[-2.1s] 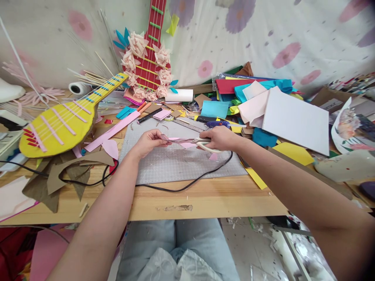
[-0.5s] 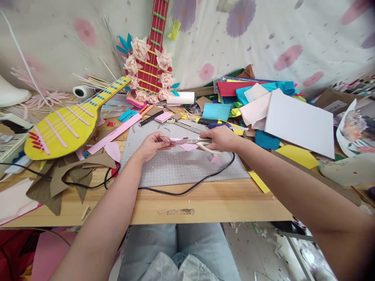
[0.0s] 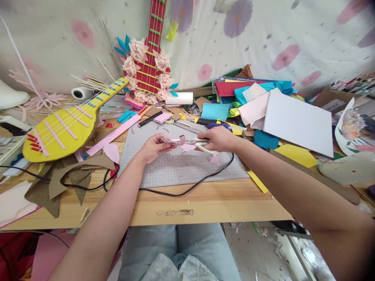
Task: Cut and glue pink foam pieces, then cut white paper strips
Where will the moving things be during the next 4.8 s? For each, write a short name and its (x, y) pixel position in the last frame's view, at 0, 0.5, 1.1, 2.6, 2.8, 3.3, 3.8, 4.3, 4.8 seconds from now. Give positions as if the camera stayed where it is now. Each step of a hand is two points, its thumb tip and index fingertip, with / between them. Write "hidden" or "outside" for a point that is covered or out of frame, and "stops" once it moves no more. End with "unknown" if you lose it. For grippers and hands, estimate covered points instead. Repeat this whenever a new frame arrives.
white-handled scissors: (196, 143) (196, 143) (196, 142) (195, 134) (194, 132) (191, 137) stops
hook-shaped pink foam piece: (175, 141) (174, 140) (173, 141) (183, 146) (181, 142) (184, 148) stops
left hand: (172, 146)/(165, 144) (171, 145)/(165, 143) (170, 146)/(163, 142) (172, 146)/(172, 146) (165, 141)/(172, 138) (175, 142)/(172, 142) stops
right hand: (196, 149)/(204, 145) (196, 148)/(203, 144) (194, 149)/(203, 145) (187, 142)/(190, 148) (184, 145)/(191, 142) stops

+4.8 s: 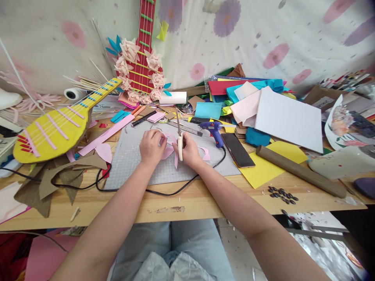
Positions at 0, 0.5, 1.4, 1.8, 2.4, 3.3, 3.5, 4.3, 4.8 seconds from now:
white-handled scissors: (179, 137) (181, 136) (177, 137) (204, 126) (206, 128) (186, 139) (189, 130) (179, 135) (179, 135)
blue hot glue gun: (213, 128) (213, 128) (213, 128) (213, 128) (213, 128) (213, 128) (213, 128) (214, 129) (223, 117)
hook-shaped pink foam piece: (174, 146) (175, 145) (173, 145) (190, 132) (192, 133) (174, 143) stops
leaf-shaped pink foam offcut: (166, 153) (166, 153) (166, 153) (152, 141) (116, 150) stops
small pink foam scrap: hidden hidden hidden (182, 145) (159, 134) (157, 118) (155, 128) stops
left hand: (166, 138)/(164, 139) (170, 140)/(166, 140) (166, 139)/(165, 140) (181, 150)/(184, 146) (181, 155)/(184, 145) (159, 133)/(160, 130) (162, 132)/(169, 133) (161, 133)/(168, 135) (170, 147)/(171, 145)
right hand: (174, 144)/(180, 142) (175, 145)/(181, 141) (174, 146)/(178, 143) (192, 132)/(198, 132) (192, 133)/(198, 132) (178, 144)/(183, 142) (184, 139)/(189, 135) (216, 134)/(223, 135) (213, 120)/(214, 121)

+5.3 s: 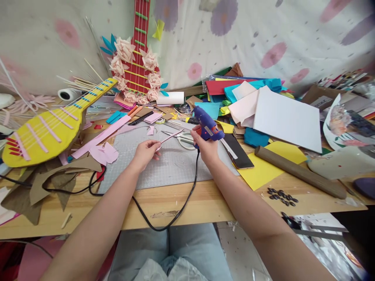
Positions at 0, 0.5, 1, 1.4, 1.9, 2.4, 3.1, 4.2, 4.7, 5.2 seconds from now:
blue hot glue gun: (207, 125) (194, 128) (191, 130) (190, 130) (188, 131) (190, 136) stops
hook-shaped pink foam piece: (169, 137) (168, 144) (168, 141) (165, 140) (160, 141) (149, 137) (147, 138) stops
left hand: (162, 144)/(162, 144) (163, 143)/(164, 146) (165, 141)/(161, 140) (167, 142)/(159, 138) (170, 141)/(159, 139) (161, 139)/(154, 140) (162, 141)/(156, 141) (165, 142)/(157, 142) stops
right hand: (192, 131)/(197, 128) (178, 138)/(183, 135) (177, 140)/(181, 136) (176, 141)/(180, 137) (175, 139)/(179, 138) (185, 144)/(187, 143) (182, 144)/(184, 145) (184, 143)/(186, 143) stops

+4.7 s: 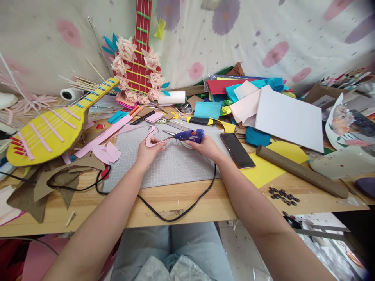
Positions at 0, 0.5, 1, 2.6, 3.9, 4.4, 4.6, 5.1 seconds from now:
blue hot glue gun: (191, 136) (190, 136) (189, 137) (206, 125) (210, 130) stops
right hand: (186, 141)/(188, 142) (184, 142)/(187, 141) (183, 143)/(185, 141) (198, 130)/(200, 134) (167, 142)/(173, 136) (170, 139)/(173, 144) (183, 131)/(181, 141) (170, 144)/(174, 147)

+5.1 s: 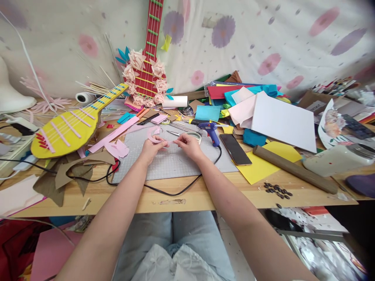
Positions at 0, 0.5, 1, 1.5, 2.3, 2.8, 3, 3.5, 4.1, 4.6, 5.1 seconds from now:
hook-shaped pink foam piece: (156, 140) (160, 141) (161, 141) (161, 139) (162, 139) (162, 140) (163, 140) (162, 149) (164, 147) (165, 149) (164, 151)
left hand: (169, 142)/(164, 142) (161, 133)/(162, 139) (157, 131)/(161, 139) (167, 139)/(164, 140) (163, 139)/(157, 134) (164, 139)/(161, 133) (165, 140)/(162, 131) (166, 138)/(161, 130) (171, 146)/(167, 139) (168, 144)/(166, 137) (172, 147)/(169, 140)
right hand: (174, 141)/(178, 144) (174, 141)/(177, 144) (176, 140)/(178, 142) (177, 137)/(179, 141) (177, 137)/(178, 141) (179, 137)/(182, 133) (176, 141)/(179, 132) (177, 142)/(179, 132) (174, 142)/(177, 134) (175, 142)/(178, 135) (173, 144)/(174, 137)

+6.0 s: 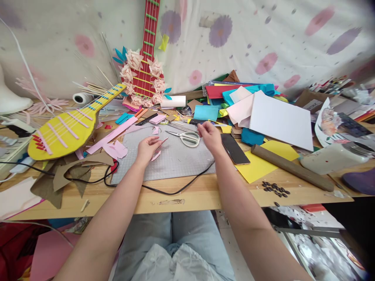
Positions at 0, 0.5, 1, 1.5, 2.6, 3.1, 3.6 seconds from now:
blue hot glue gun: (207, 126) (207, 128) (180, 140) stops
right hand: (198, 127)/(199, 134) (201, 134)/(208, 132) (176, 146)/(179, 146) (174, 148)/(175, 144) (174, 149)/(175, 144) (174, 149)/(174, 145) (176, 147)/(178, 144)

